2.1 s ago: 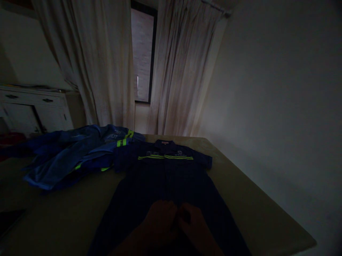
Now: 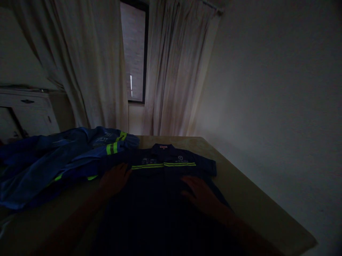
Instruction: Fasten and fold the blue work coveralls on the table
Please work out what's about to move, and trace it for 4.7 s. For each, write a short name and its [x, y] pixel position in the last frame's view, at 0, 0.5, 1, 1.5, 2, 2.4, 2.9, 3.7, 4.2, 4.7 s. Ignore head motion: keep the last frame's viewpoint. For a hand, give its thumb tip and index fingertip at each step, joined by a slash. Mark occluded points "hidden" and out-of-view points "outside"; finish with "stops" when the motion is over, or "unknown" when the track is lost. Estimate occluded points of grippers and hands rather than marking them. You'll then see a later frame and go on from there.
navy short-sleeved work shirt with neon stripe: [165, 199] [165, 199] [164, 186] [165, 184] [169, 198] [169, 195] [169, 192] [169, 195] [175, 198] [174, 199]
left hand: [130, 172]/[130, 167] [136, 166]/[134, 165] [137, 155]/[138, 151] [139, 145]/[138, 145] [117, 173]/[127, 172] [111, 168]/[117, 166] [111, 161]/[111, 160] unknown
right hand: [183, 193]/[180, 179] [185, 157]/[186, 153] [189, 156]/[187, 151] [194, 152]/[193, 151] [211, 172]/[207, 170] [197, 164]/[194, 162] [147, 181]/[146, 167] [127, 186]/[128, 171] [137, 171]/[139, 163] [142, 166]/[139, 161]

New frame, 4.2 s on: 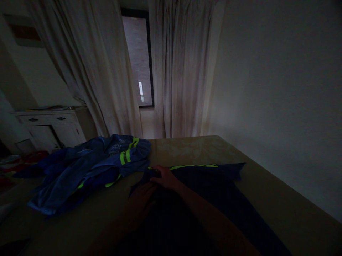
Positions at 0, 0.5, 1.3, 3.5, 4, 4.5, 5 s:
navy short-sleeved work shirt with neon stripe: [192, 206] [191, 208] [185, 207] [181, 210] stops
left hand: [152, 201]/[157, 186] [138, 186]/[139, 178] [141, 194]/[145, 180] [221, 188]/[221, 181] [212, 183]/[214, 180] [222, 187]/[219, 181] [225, 189]/[218, 177]
right hand: [150, 177]/[152, 169] [155, 172]/[152, 167] [187, 149]/[186, 147] [225, 163]/[227, 159] [230, 162]/[228, 161] [227, 160]/[227, 160] unknown

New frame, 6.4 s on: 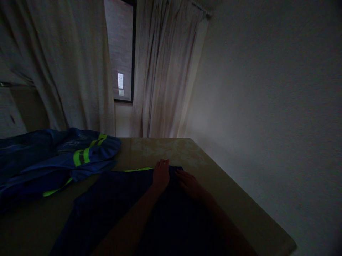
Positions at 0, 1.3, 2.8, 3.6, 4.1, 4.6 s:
navy short-sleeved work shirt with neon stripe: [147, 208] [145, 216] [146, 213] [150, 210] [137, 240] [134, 212]
left hand: [166, 168]/[170, 161] [127, 200]/[136, 194] [109, 174]/[105, 176] outside outside [45, 203]/[56, 187]
right hand: [180, 182]/[175, 173] [163, 194]/[159, 194] [177, 167]/[180, 169] [211, 213]/[209, 202] outside [206, 173]/[201, 171]

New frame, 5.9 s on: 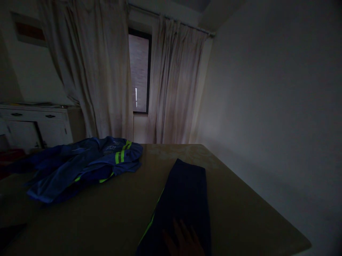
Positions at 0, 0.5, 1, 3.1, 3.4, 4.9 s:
navy short-sleeved work shirt with neon stripe: [181, 206] [200, 164] [205, 158] [209, 160] stops
light blue work shirt with neon stripe: [83, 162] [83, 162] [83, 162] [149, 188] [150, 190] [141, 207]
right hand: [169, 249]/[162, 229] [204, 181]/[199, 172] [207, 171]/[205, 171] [188, 171]/[190, 167] [172, 192]/[171, 177] [196, 164]/[193, 166]

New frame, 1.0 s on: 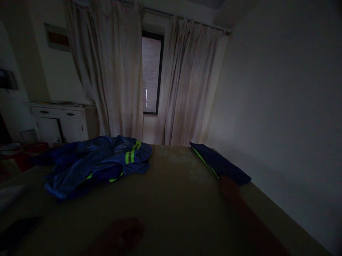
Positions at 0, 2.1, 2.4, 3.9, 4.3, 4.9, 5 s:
light blue work shirt with neon stripe: [95, 161] [158, 193] [160, 197] [152, 215] [152, 217] [171, 210] [169, 208]
left hand: [136, 218]/[139, 214] [124, 179]/[120, 176] [126, 198]/[127, 184] unknown
right hand: [222, 180]/[219, 179] [200, 178]/[202, 174] [183, 201]/[182, 183] [210, 171]/[206, 172] [196, 182]/[197, 177] [187, 175]/[185, 171] [186, 176]/[185, 171]

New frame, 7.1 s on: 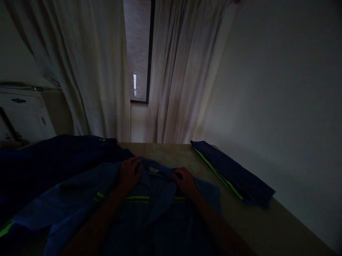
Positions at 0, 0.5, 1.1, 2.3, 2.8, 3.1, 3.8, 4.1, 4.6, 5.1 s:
light blue work shirt with neon stripe: [145, 217] [144, 219] [143, 219] [144, 219] [149, 223] [149, 229] [143, 244] stops
left hand: [140, 166]/[143, 161] [158, 175]/[159, 175] [152, 168]/[152, 168] [157, 177]/[158, 170] [151, 183]/[154, 175] [146, 202]/[144, 207] [146, 204]/[147, 205] [146, 205]/[148, 206] [146, 205]/[147, 204] [146, 211]/[153, 206]
right hand: [172, 173]/[173, 174] [174, 168]/[172, 165] [159, 192]/[156, 178] [149, 232]/[149, 224] [151, 215]/[152, 214] [153, 210]/[153, 211] [148, 214]/[149, 214] [147, 216]/[148, 214] [150, 212]/[151, 211] [151, 212]/[148, 203]

